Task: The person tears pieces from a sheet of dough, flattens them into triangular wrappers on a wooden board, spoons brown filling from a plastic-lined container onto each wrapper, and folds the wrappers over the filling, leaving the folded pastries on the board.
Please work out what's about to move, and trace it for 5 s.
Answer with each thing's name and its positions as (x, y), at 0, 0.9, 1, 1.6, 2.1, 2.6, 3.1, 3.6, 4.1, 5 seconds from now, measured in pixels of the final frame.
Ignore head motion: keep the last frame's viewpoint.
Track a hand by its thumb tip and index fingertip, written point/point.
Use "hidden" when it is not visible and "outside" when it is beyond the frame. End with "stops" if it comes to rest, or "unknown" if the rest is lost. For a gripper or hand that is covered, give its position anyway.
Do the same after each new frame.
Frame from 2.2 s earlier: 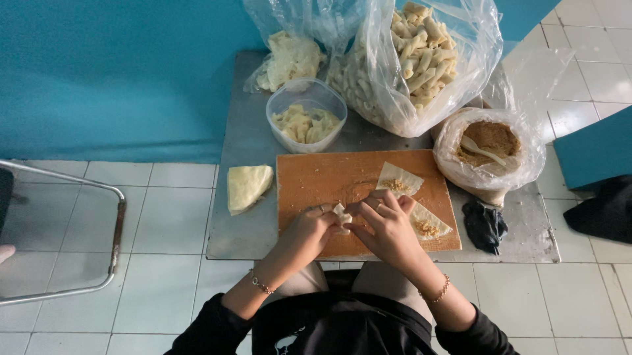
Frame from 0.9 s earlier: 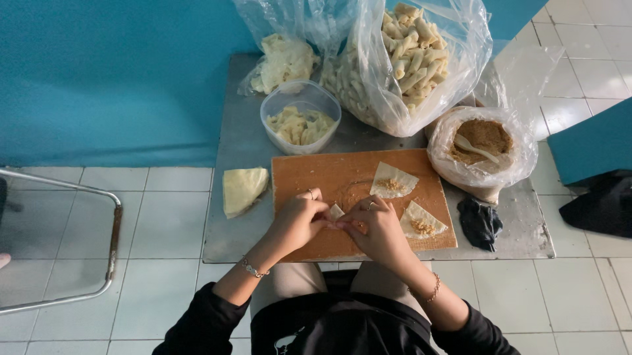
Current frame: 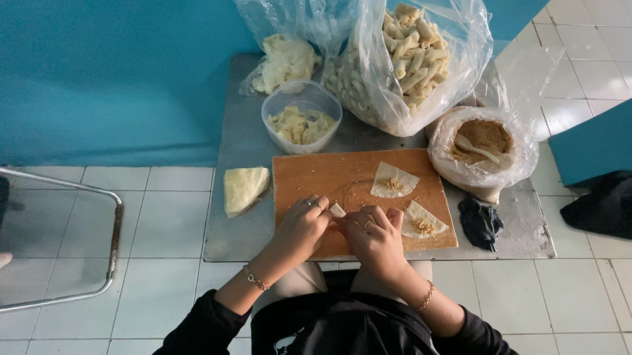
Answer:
filled pastry wrapper: (337, 212) (338, 203) (338, 202) (476, 75) hidden hidden hidden hidden hidden hidden
filled pastry wrapper: (422, 223) (422, 223) (422, 223) (422, 223) (426, 223) (430, 224) (428, 217) stops
left hand: (323, 224)/(328, 220) (320, 214)/(329, 197) (322, 210)/(329, 194) (342, 222)/(338, 215) (406, 237)/(399, 233) (415, 240)/(419, 215) (417, 238)/(427, 222) (434, 237)/(445, 220) (435, 237)/(445, 218) (431, 220)/(434, 217)
right hand: (341, 229)/(338, 216) (350, 221)/(337, 200) (349, 218)/(337, 197) (451, 106)/(477, 93) (454, 233)/(456, 225) (448, 229)/(453, 215) (446, 228)/(448, 214) (448, 229)/(459, 196) (442, 242)/(455, 197) (440, 224)/(437, 218)

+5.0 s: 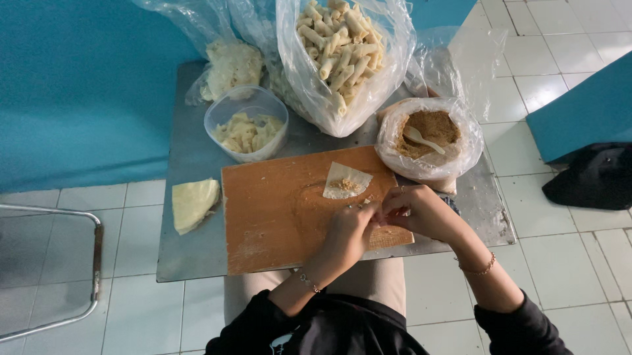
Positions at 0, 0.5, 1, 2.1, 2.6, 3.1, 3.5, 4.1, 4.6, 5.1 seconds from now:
filled pastry wrapper: (376, 217) (375, 212) (371, 210) (368, 206) (366, 205) (360, 201) (412, 164) hidden hidden hidden
left hand: (375, 221)/(377, 218) (368, 234)/(371, 227) (372, 224)/(368, 222) (364, 220)/(365, 211) (359, 215)/(360, 202) (340, 207)/(338, 187) (322, 199)/(310, 193) (321, 196)/(324, 181) (326, 190)/(324, 175) (339, 195)/(340, 173)
right hand: (384, 224)/(381, 218) (386, 226)/(384, 222) (383, 228)/(381, 217) (380, 220)/(377, 212) (379, 218)/(370, 203) (369, 214)/(359, 194) (425, 152)/(423, 142) (363, 190)/(369, 180) (354, 187)/(359, 179) (352, 193)/(352, 161)

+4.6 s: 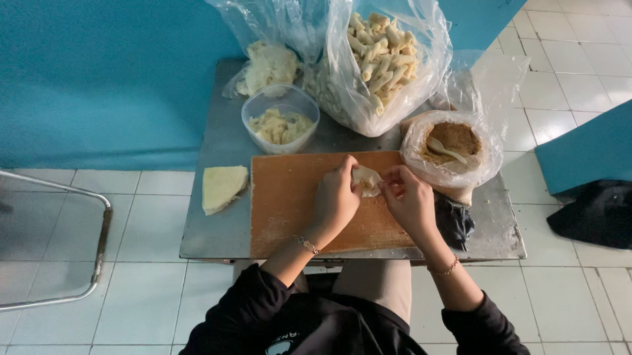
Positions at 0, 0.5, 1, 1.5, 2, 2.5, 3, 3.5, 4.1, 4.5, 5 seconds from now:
filled pastry wrapper: (366, 181) (364, 178) (363, 174) (366, 182) (364, 176) (363, 172) (361, 167) (359, 165) (358, 163) (354, 160) (342, 161)
left hand: (355, 183)/(355, 168) (366, 189)/(371, 167) (367, 191)/(372, 184) (362, 177)/(367, 173) (356, 179)/(357, 178) (357, 179)/(358, 175) (354, 176)/(355, 178) (350, 170)/(353, 167) (345, 174)/(348, 173) (346, 171)/(345, 171) (237, 190)/(232, 176)
right hand: (381, 182)/(386, 175) (379, 188)/(382, 157) (380, 194)/(381, 153) (372, 178)/(375, 169) (372, 189)/(373, 178) (369, 180)/(369, 175) (372, 181)/(368, 171) (371, 178)/(362, 167) (371, 177)/(363, 166) (367, 175)/(357, 161) (344, 164)/(341, 154)

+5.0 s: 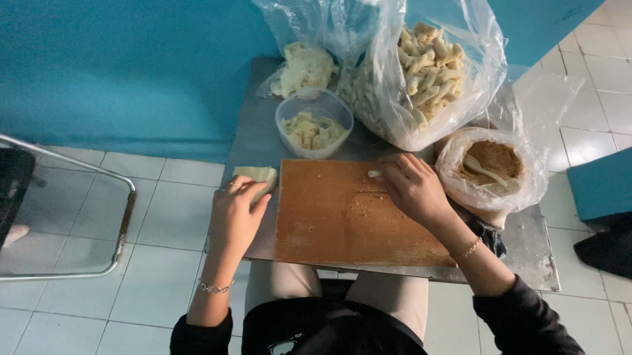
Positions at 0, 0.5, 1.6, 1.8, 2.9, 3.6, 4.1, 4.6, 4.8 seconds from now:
thin stack of dough wrappers: hidden (252, 179) (358, 232) (351, 236) (344, 241) (342, 253) (350, 254) (340, 241) (345, 241)
left hand: (269, 195)/(265, 181) (247, 181)/(241, 182) (345, 248)/(358, 246) (356, 257)/(355, 250) (351, 262)/(349, 257) (345, 265)/(339, 263) (337, 263)/(335, 260) (334, 250)/(335, 248) (344, 256)/(339, 257)
right hand: (380, 179)/(378, 168) (433, 98)/(438, 85) (363, 258)/(370, 241) (366, 257)/(367, 248) (364, 257)/(365, 248) (355, 243)/(356, 241) (406, 224)/(406, 228) (388, 257)/(399, 235) (353, 268)/(360, 249)

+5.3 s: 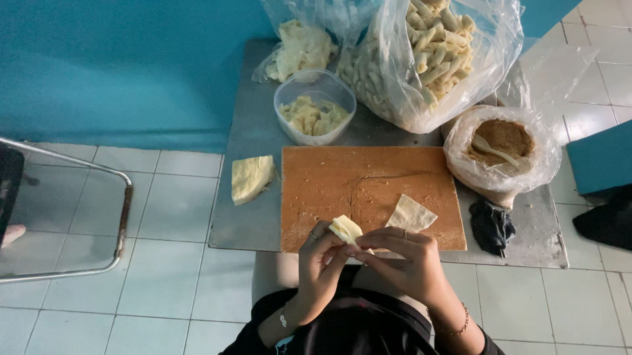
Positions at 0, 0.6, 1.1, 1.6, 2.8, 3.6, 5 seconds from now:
thin stack of dough wrappers: (347, 232) (352, 248) (351, 238) (352, 245) (318, 239) (326, 238) (313, 236)
triangular dough wrapper: hidden hidden hidden hidden (409, 227) (356, 219) (356, 219)
left hand: (352, 247)/(352, 247) (343, 244)/(342, 254) (346, 249)/(333, 233) (349, 249)/(336, 231) (295, 238)/(276, 234) (312, 250)/(298, 244) (301, 240)/(282, 230)
right hand: (364, 255)/(364, 240) (355, 256)/(362, 243) (363, 250)/(363, 244) (361, 254)/(360, 251) (438, 221)/(419, 209) (345, 229)/(348, 223) (428, 212)/(436, 202)

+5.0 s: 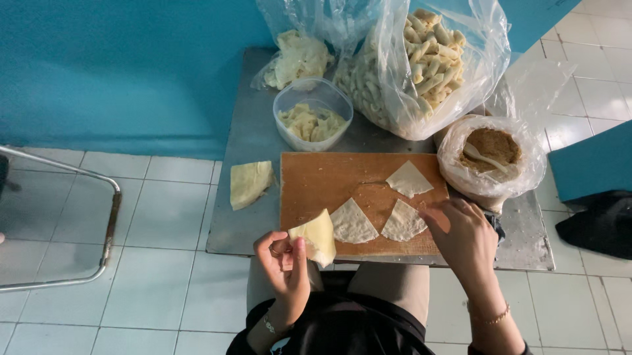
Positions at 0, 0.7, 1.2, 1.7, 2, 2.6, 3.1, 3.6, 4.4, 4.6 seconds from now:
thin stack of dough wrappers: (314, 239) (323, 238) (331, 233) (332, 237) (328, 235) (322, 240) (323, 251) (305, 250) (320, 234) (324, 235)
triangular dough wrapper: (404, 223) (434, 221) (423, 225) stops
triangular dough wrapper: hidden hidden hidden hidden hidden hidden (374, 222) (376, 164) (346, 187) (346, 187)
left hand: (302, 243)/(284, 233) (304, 244)/(291, 231) (325, 248)/(307, 226) (336, 256)/(318, 229) (326, 248)/(310, 224) (340, 251)/(315, 225) (323, 250)/(308, 231) (303, 245)/(284, 225) (312, 242)/(309, 222) (315, 246)/(312, 221)
right hand: (425, 215)/(433, 205) (380, 244)/(386, 230) (371, 248)/(376, 230) (349, 241)/(347, 236) (343, 250)/(345, 236) (346, 250)/(341, 241) (382, 214)/(378, 212) (391, 152)/(385, 158) (327, 258)/(330, 236) (329, 250)/(333, 231)

